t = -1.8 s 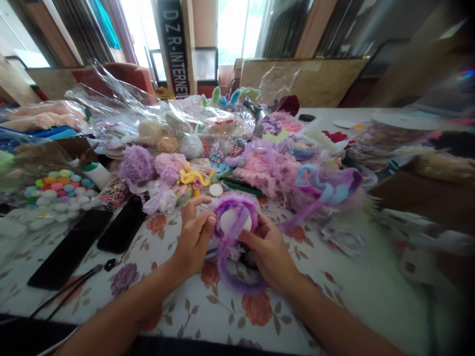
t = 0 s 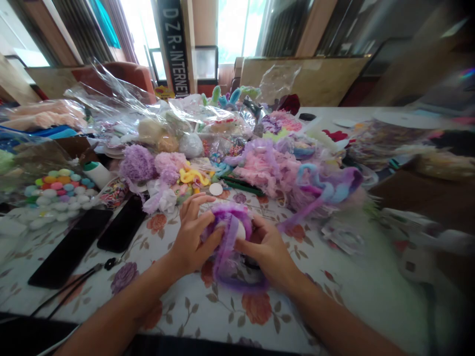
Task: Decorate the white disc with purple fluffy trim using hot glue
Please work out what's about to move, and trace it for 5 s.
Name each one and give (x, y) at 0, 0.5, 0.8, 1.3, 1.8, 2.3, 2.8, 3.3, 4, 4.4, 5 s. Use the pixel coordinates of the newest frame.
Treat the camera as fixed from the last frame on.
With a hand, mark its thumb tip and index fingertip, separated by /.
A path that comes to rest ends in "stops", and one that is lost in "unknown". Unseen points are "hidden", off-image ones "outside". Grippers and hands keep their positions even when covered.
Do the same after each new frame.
white disc with purple fluffy trim: (231, 227) (232, 223) (235, 218) (238, 217) (237, 219) (229, 227) (224, 220) (222, 214) (229, 223) stops
left hand: (218, 224)/(214, 229) (219, 223)/(213, 227) (223, 226)/(215, 232) (230, 231)/(227, 234) (230, 232)/(223, 238) (227, 235)/(219, 197) (215, 228)/(225, 212) (213, 220)/(223, 204) (222, 233)/(233, 215) (222, 237)/(237, 220) (222, 234)/(239, 230)
right hand: (229, 242)/(233, 221) (231, 235)/(234, 213) (235, 229)/(240, 209) (238, 226)/(246, 208) (236, 229)/(245, 208) (231, 236)/(235, 212) (226, 240)/(231, 227) (239, 240)/(232, 234) (259, 232)/(241, 228) (242, 235)/(225, 230) (244, 235)/(229, 222)

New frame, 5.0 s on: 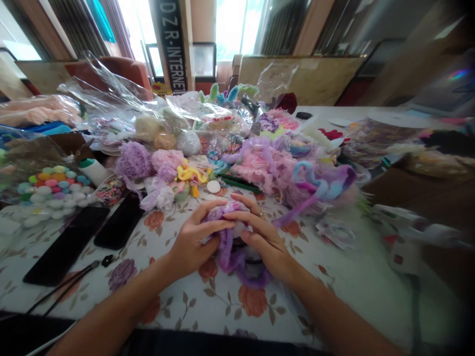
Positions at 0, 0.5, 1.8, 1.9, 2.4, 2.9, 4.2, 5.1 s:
white disc with purple fluffy trim: (228, 218) (222, 210) (210, 198) (208, 197) (212, 200) stops
white hot glue gun with red trigger: (407, 235) (407, 235) (321, 235) (317, 235) (266, 243) (261, 244) (267, 243) (272, 242)
left hand: (219, 229)/(236, 225) (211, 219)/(218, 204) (196, 212)/(210, 195) (195, 212)/(210, 195) (200, 213)/(217, 201) (205, 214)/(221, 205) (200, 215)/(218, 202) (199, 217)/(215, 200)
right hand: (241, 230)/(226, 217) (256, 220)/(252, 213) unknown

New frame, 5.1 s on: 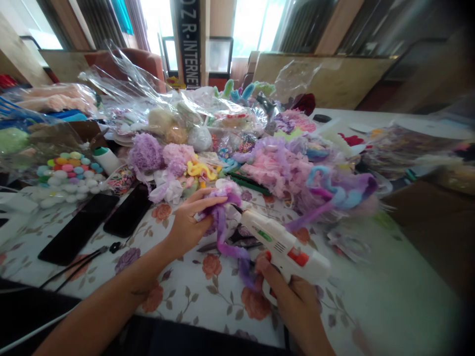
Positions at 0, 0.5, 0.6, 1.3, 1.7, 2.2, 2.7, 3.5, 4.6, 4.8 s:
left hand: (207, 214)/(226, 199) (208, 215)/(226, 199) (207, 216)/(227, 199) (209, 213)/(224, 195) (208, 217)/(225, 199) (212, 214)/(224, 198) (212, 213)/(224, 197) (211, 213)/(223, 197) (213, 212)/(222, 194) (217, 211)/(218, 192)
right hand: (257, 255)/(261, 282) (254, 257)/(257, 280) (253, 257)/(255, 281) (260, 256)/(255, 255) (258, 256)/(257, 270) (257, 255)/(256, 268) (256, 254)/(256, 275) (256, 255)/(257, 275) (259, 255)/(260, 271) (261, 253)/(255, 259)

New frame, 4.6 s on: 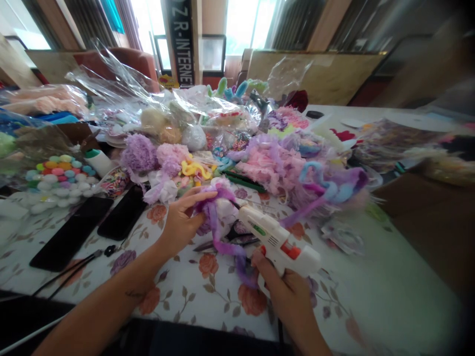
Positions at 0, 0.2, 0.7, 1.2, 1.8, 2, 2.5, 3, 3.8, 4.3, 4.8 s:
white disc with purple fluffy trim: (219, 203) (219, 202) (220, 203) (220, 203) (217, 202) (215, 201) (211, 197) (212, 198) (226, 210) (229, 220) (229, 221)
white hot glue gun with red trigger: (278, 242) (278, 242) (279, 244) (280, 243) (279, 244) (278, 243) (354, 246) (442, 246) (430, 246) stops
left hand: (208, 211)/(216, 193) (211, 210)/(212, 191) (210, 213)/(213, 193) (211, 211)/(210, 191) (209, 208)/(206, 187) (208, 205)/(203, 185) (205, 197)/(199, 181) (207, 199)/(200, 182) (217, 219)/(215, 197) (222, 227)/(233, 213) (228, 232)/(235, 216)
right hand: (254, 251)/(255, 267) (255, 250)/(250, 255) (253, 249)/(252, 262) (254, 252)/(255, 269) (254, 251)/(250, 256) (255, 251)/(249, 248) (318, 250)/(309, 249) (411, 243)/(419, 266) (228, 225)/(232, 200) (232, 228)/(235, 214) (233, 232)/(234, 216)

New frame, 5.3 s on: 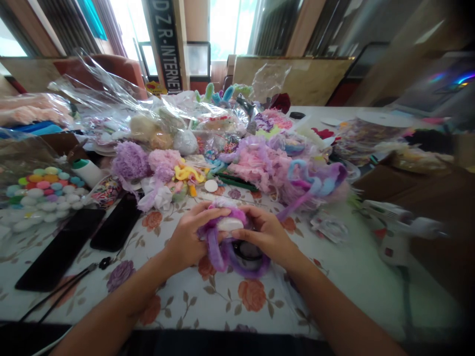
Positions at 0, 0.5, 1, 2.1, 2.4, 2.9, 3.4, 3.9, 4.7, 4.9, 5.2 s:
white disc with purple fluffy trim: (226, 221) (219, 216) (208, 211) (208, 205) (211, 207) (214, 210) (216, 214) (219, 222) stops
left hand: (227, 232)/(230, 212) (219, 222)/(220, 204) (196, 215)/(214, 199) (207, 213)/(207, 204) (209, 217)/(217, 212) (213, 221)/(223, 208) (216, 221)/(224, 209) (217, 219)/(216, 201) (216, 216)/(213, 198) stops
right hand: (232, 232)/(230, 214) (235, 219)/(238, 207) (210, 237)/(212, 229) (225, 219)/(218, 218) (223, 220)/(219, 219) (229, 220)/(228, 225) (233, 209)/(239, 218) (231, 203)/(246, 215) (230, 207)/(253, 220) (229, 207)/(248, 222) (229, 210)/(242, 224)

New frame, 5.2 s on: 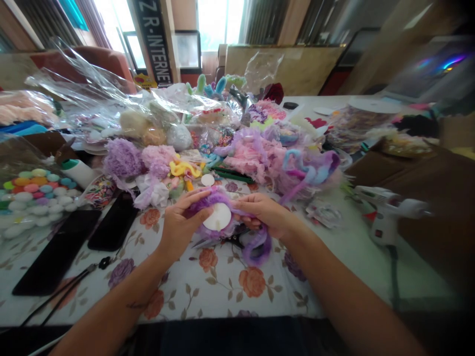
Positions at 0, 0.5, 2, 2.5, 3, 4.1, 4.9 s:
white disc with purple fluffy trim: (215, 215) (216, 216) (206, 205) (208, 205) (221, 212) (219, 219) (218, 221)
left hand: (214, 209)/(209, 191) (214, 208)/(210, 192) (200, 198)/(192, 183) (201, 199)/(193, 186) (208, 208)/(213, 196) (208, 205)/(209, 206) (208, 204)/(208, 207)
right hand: (227, 203)/(240, 216) (228, 206)/(239, 220) (223, 211)/(219, 209) (214, 209)/(222, 202) (225, 211)/(235, 204) (227, 220)/(234, 211) (226, 221)/(231, 211)

